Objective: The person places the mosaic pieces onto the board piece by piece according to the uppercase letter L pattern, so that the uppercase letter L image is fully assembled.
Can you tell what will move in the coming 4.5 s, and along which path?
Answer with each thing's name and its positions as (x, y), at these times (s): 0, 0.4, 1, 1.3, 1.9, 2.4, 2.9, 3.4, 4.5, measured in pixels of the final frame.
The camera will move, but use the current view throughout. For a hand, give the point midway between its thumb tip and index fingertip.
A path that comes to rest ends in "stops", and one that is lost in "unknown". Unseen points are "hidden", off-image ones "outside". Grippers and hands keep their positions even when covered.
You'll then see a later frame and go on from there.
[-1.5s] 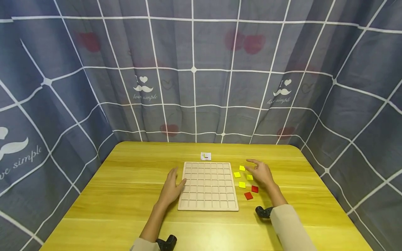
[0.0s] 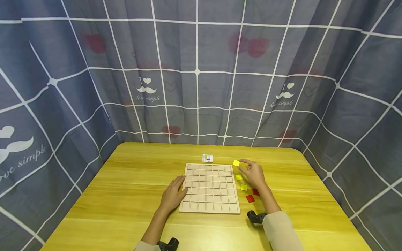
yellow square mosaic tile: (236, 163) (219, 161) (204, 171) stops
yellow square mosaic tile: (239, 177) (239, 177) (239, 177) (239, 177) (239, 177) (239, 177) (239, 176) (222, 169) (202, 178)
right hand: (237, 165) (220, 163) (203, 173) (202, 173) (223, 168) (239, 177) (239, 178) (223, 172) (202, 179)

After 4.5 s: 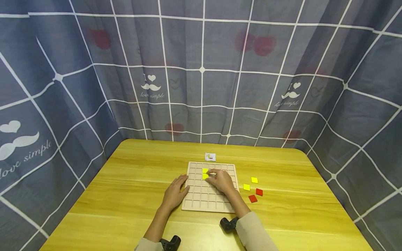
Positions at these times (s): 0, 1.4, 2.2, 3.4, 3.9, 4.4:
yellow square mosaic tile: (254, 180) (254, 180) (246, 175) (206, 181) stops
right hand: (205, 178) (256, 181) (247, 177) (205, 183) (205, 184) (224, 181)

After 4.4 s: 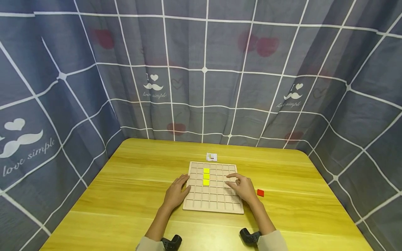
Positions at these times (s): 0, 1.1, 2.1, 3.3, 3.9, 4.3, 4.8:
yellow square mosaic tile: hidden (247, 185) (209, 187) (206, 189) stops
red square mosaic tile: (261, 192) (261, 192) (261, 192) hidden (261, 192) (258, 186) (232, 186)
right hand: (225, 181) (247, 188) (209, 190) (241, 186) (262, 195) (258, 190) (232, 189)

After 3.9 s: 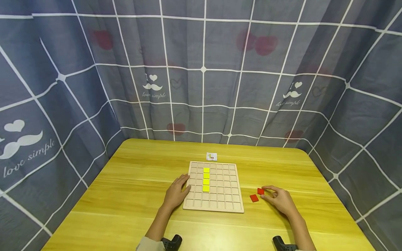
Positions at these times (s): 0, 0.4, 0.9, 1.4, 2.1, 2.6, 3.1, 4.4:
red square mosaic tile: (261, 191) (258, 185) (232, 185) (214, 188) stops
red square mosaic tile: (254, 198) (254, 198) (254, 198) (254, 198) (254, 198) (254, 198) (254, 197) (220, 189)
right hand: (262, 194) (258, 189) (232, 188) (213, 191) (217, 191) (247, 192) (254, 199) (220, 192)

